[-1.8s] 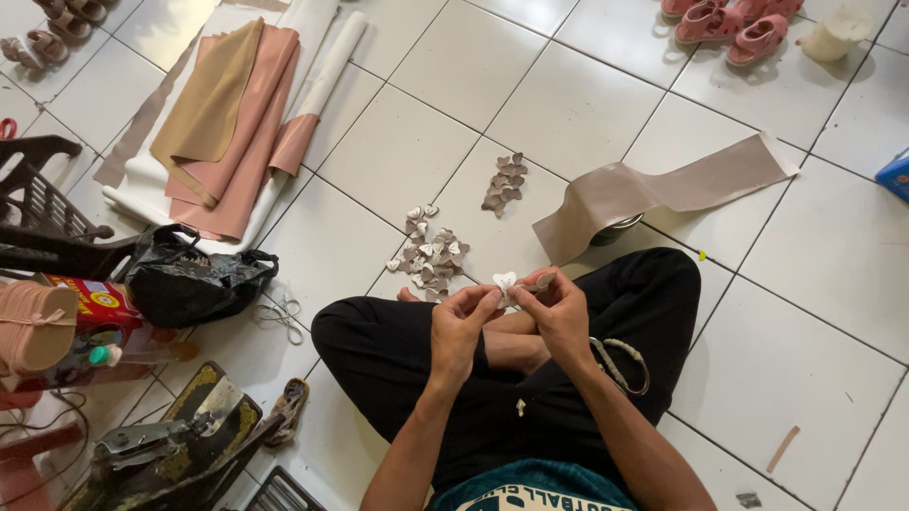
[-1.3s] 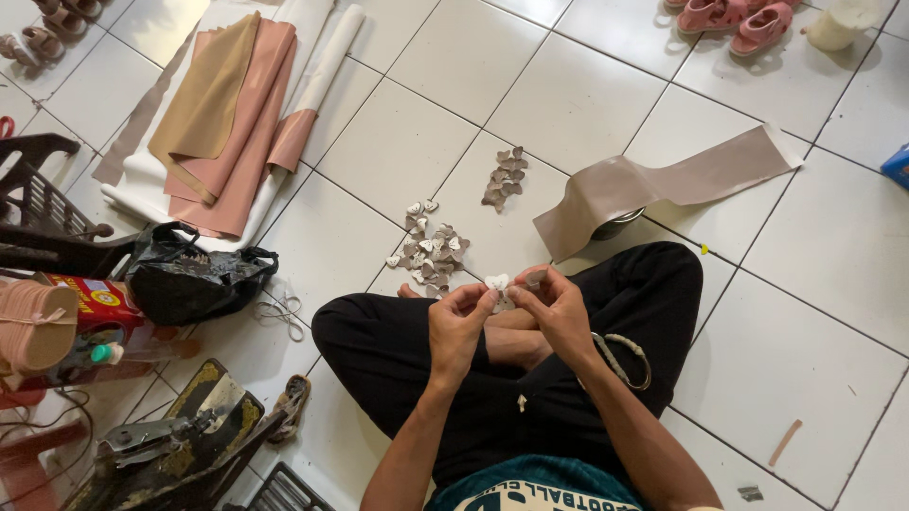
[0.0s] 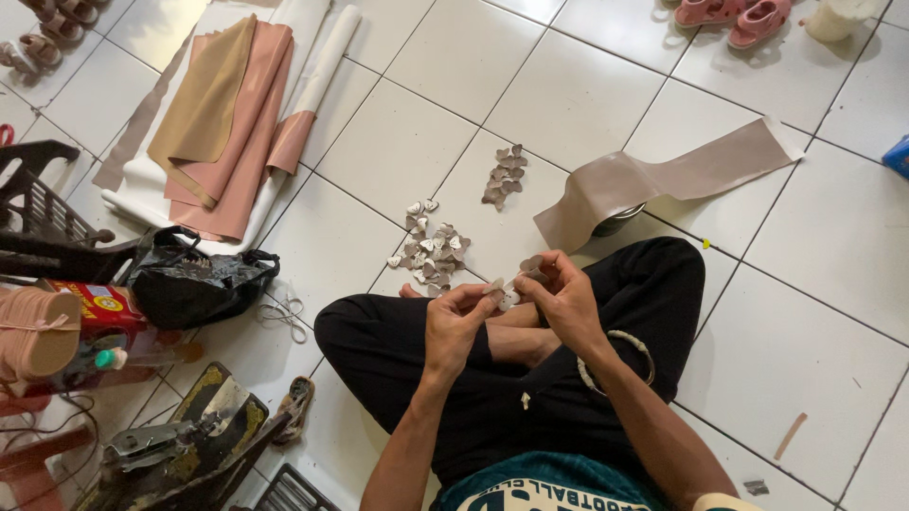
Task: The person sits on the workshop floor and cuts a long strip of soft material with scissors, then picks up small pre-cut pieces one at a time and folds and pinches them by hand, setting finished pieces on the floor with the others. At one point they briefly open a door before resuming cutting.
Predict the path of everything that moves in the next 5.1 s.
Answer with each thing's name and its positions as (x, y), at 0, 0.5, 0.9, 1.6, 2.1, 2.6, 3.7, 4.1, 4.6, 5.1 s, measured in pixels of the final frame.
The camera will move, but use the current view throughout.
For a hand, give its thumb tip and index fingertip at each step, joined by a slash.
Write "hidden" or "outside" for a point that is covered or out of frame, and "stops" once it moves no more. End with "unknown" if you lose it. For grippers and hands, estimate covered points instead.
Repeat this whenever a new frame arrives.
large scissors with wrapped handles: (606, 353) (606, 353) (606, 353) (606, 353) (606, 353) (606, 353) (585, 316) (598, 317) (602, 316) (570, 290)
small taupe and white bow piece: (503, 291) (490, 279) (487, 277) (507, 272) (504, 280) (493, 288) hidden hidden hidden hidden
left hand: (495, 297)/(498, 288) (490, 284)/(484, 269) (489, 283)/(473, 258) (493, 286)/(467, 249) (493, 289)/(492, 283) (487, 285)/(488, 285) (545, 227)/(523, 220) (550, 212)/(538, 183) (527, 220)/(524, 213) (526, 243)/(513, 214)
right hand: (519, 280)/(523, 268) (503, 287)/(514, 273) (501, 290)/(512, 275) (519, 274)/(522, 268) (522, 280)/(516, 264) (500, 289)/(496, 285) (606, 361)/(617, 341) (612, 369)/(610, 324) (589, 322)/(584, 338) (558, 297)/(553, 312)

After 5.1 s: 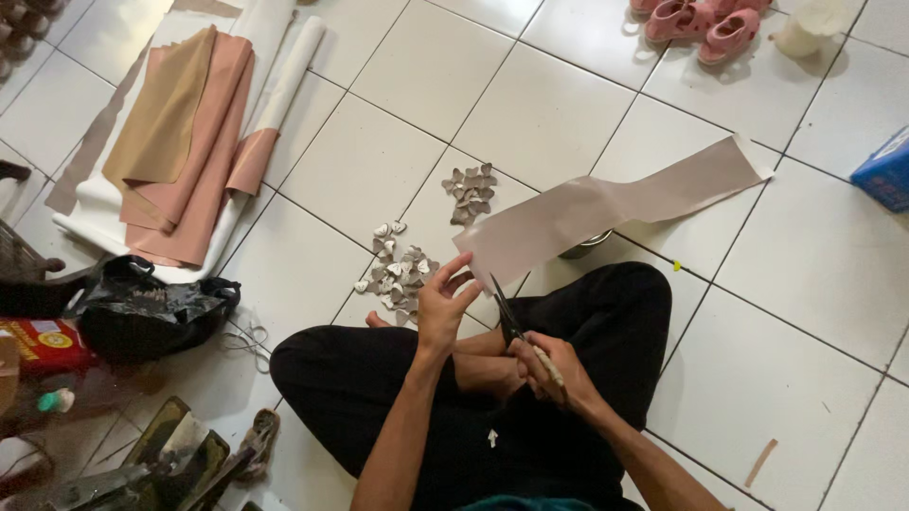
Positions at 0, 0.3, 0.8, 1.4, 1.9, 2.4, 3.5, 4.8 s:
large scissors with wrapped handles: (524, 342) (515, 338) (510, 339) (511, 339) (512, 337) (505, 328) (500, 322) (496, 308)
left hand: (482, 285)/(470, 253) (478, 290)/(469, 256) (476, 291)/(466, 260) (475, 293)/(464, 259) (476, 293)/(465, 260) (477, 297)/(458, 257) (475, 302)/(452, 254) (475, 308)/(452, 257)
right hand: (516, 343)/(512, 356) (504, 340)/(507, 358) (496, 339)/(502, 355) (496, 340)/(501, 355) (497, 338)/(508, 359) (492, 333)/(504, 353) (483, 322)/(499, 348) (475, 306)/(481, 328)

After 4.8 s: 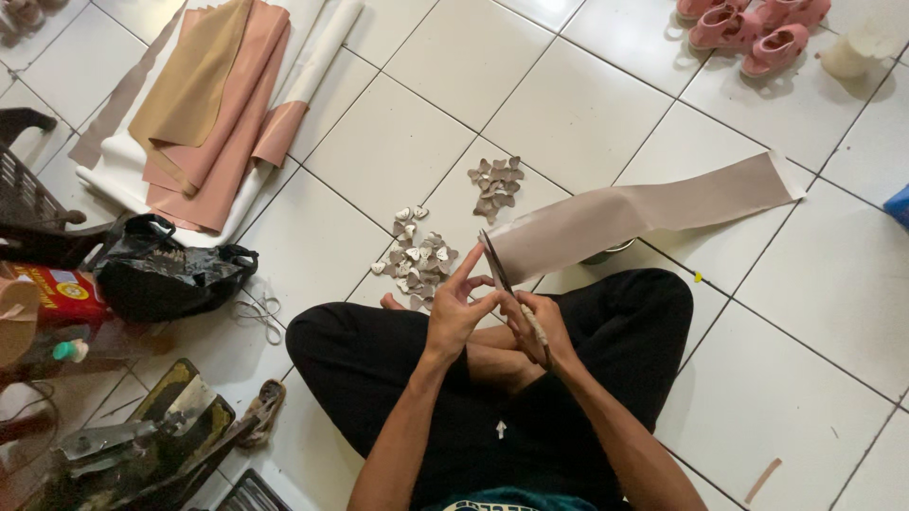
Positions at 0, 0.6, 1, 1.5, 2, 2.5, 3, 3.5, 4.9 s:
large scissors with wrapped handles: (514, 301) (521, 301) (560, 357) (568, 370) stops
thin taupe material sliver: hidden (485, 276) (505, 348) (564, 317) (550, 293) (506, 314) (490, 322) (489, 325) (498, 305)
small taupe and white bow piece: hidden hidden hidden hidden (443, 264) (473, 311) (477, 317) (475, 319) (465, 303)
left hand: (503, 297)/(483, 244) (495, 306)/(467, 249) (504, 370)/(491, 304) (428, 260)/(428, 250) (442, 270)/(445, 262) (462, 325)/(466, 309) (467, 333)/(468, 317) (469, 334)/(468, 319) (465, 329)/(472, 304)
right hand: (502, 296)/(503, 317) (503, 301)/(506, 309) (545, 370)/(541, 334) (548, 319)/(545, 311) (528, 296)/(527, 290) (490, 315)/(491, 307) (493, 323)/(494, 318) (489, 324)/(491, 318) (484, 309)/(492, 299)

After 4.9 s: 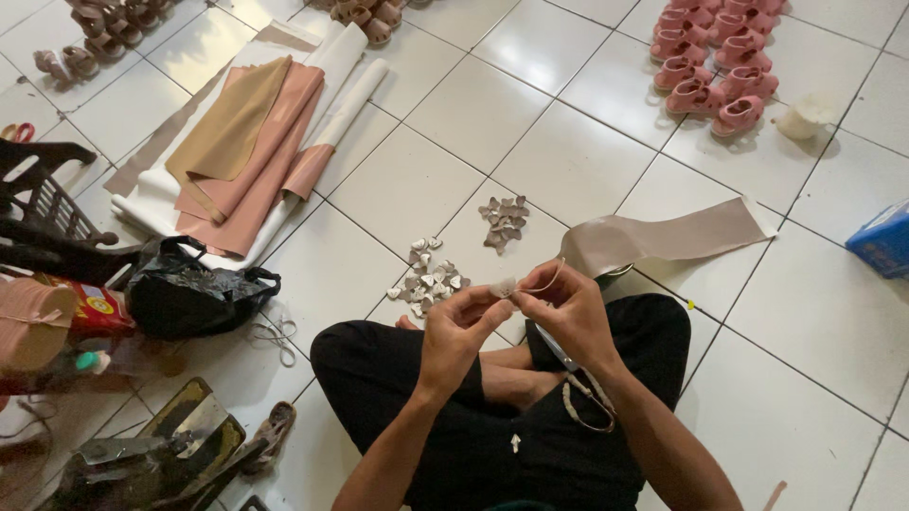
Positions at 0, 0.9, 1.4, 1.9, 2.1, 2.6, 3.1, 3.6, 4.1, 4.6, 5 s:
thin taupe material sliver: (531, 290) (531, 286) (517, 285) (514, 286) (516, 291) (521, 301) (525, 309) (530, 295) (507, 289) hidden hidden
small taupe and white bow piece: (503, 288) (497, 282) (499, 275) (502, 277) (501, 281) (507, 284) (556, 306) (558, 293) (545, 288) (547, 294) (549, 296)
small taupe and white bow piece: hidden hidden hidden hidden hidden hidden hidden hidden (484, 294) (509, 293) (509, 295)
left hand: (506, 306)/(509, 289) (497, 291)/(496, 278) (499, 286)/(491, 263) (504, 292)/(482, 257) (502, 296)/(479, 261) (496, 295)/(497, 292) (443, 269)/(437, 268) (437, 262)/(432, 262) (486, 300)/(485, 287) (503, 304)/(500, 292) (499, 302)/(501, 294)
right hand: (518, 296)/(524, 288) (514, 290)/(525, 281) (509, 289)/(519, 275) (512, 289)/(523, 277) (511, 292)/(520, 281) (528, 299)/(534, 272) (536, 307)/(538, 305) (542, 299)/(542, 293) (523, 291)/(524, 284) (523, 297)/(526, 289) (526, 298)/(529, 291)

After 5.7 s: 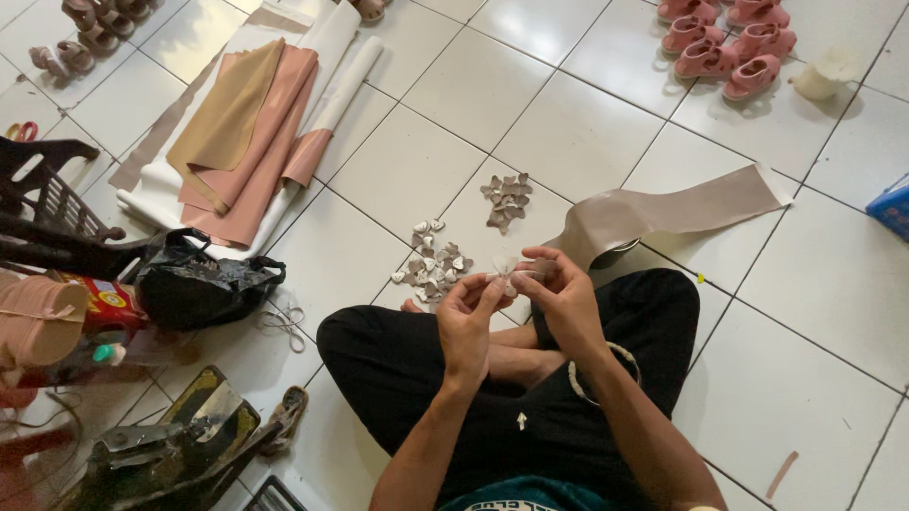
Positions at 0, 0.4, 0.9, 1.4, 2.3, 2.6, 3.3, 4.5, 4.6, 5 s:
small taupe and white bow piece: (541, 268) (547, 269) (546, 275) (543, 275) (540, 274) (524, 284) (531, 282) hidden hidden hidden
small taupe and white bow piece: (504, 278) (508, 278) (508, 288) (504, 284) (502, 293) (491, 281) (494, 271) (506, 287) (498, 300) (492, 310)
left hand: (497, 282)/(498, 276) (498, 290)/(501, 279) (498, 292)/(504, 287) (497, 291)/(498, 285) (497, 296)/(499, 286) (490, 288)/(487, 283) (494, 281)/(491, 269) (492, 296)/(490, 292) (494, 299)/(494, 289) (487, 316)/(483, 301)
right hand: (520, 279)/(524, 257) (520, 276)/(531, 261) (520, 288)/(531, 270) (516, 287)/(526, 270) (518, 285)/(529, 267) (503, 290)/(522, 275) (507, 282)/(524, 272) (507, 298)/(509, 270) (506, 296)/(508, 273) (499, 315)/(500, 305)

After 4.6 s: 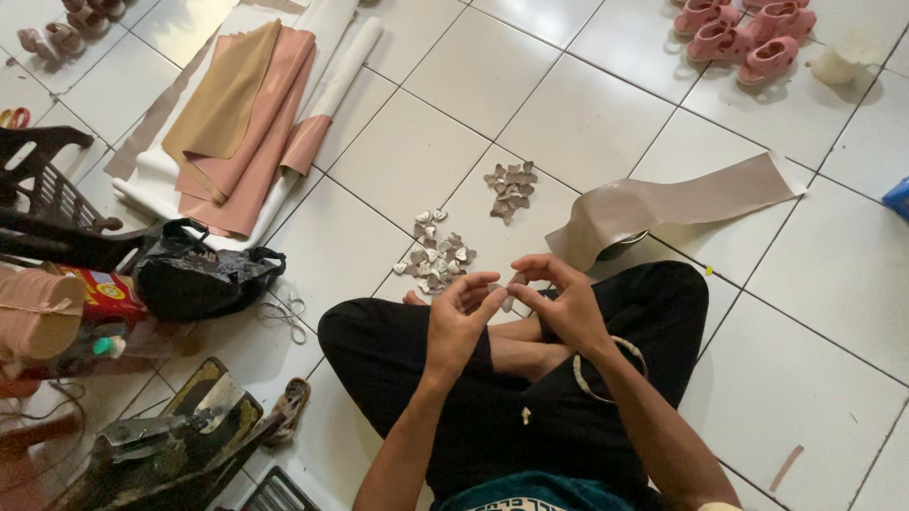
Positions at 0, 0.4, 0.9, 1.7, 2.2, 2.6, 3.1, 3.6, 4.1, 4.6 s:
large scissors with wrapped handles: (599, 358) (599, 358) (599, 358) (617, 332) (635, 327) (578, 299) (864, 394) outside outside hidden
left hand: (501, 294)/(500, 284) (493, 311)/(489, 295) (510, 276)/(509, 273) (571, 238)/(558, 214) (547, 224)/(533, 224) (528, 254)/(529, 246) (782, 331)/(807, 356) outside outside outside
right hand: (513, 291)/(515, 268) (505, 310)/(506, 299) (572, 322)/(578, 305) (605, 361)/(611, 327) (605, 339)/(616, 323) (559, 335)/(576, 303) outside/(861, 497) outside outside unknown

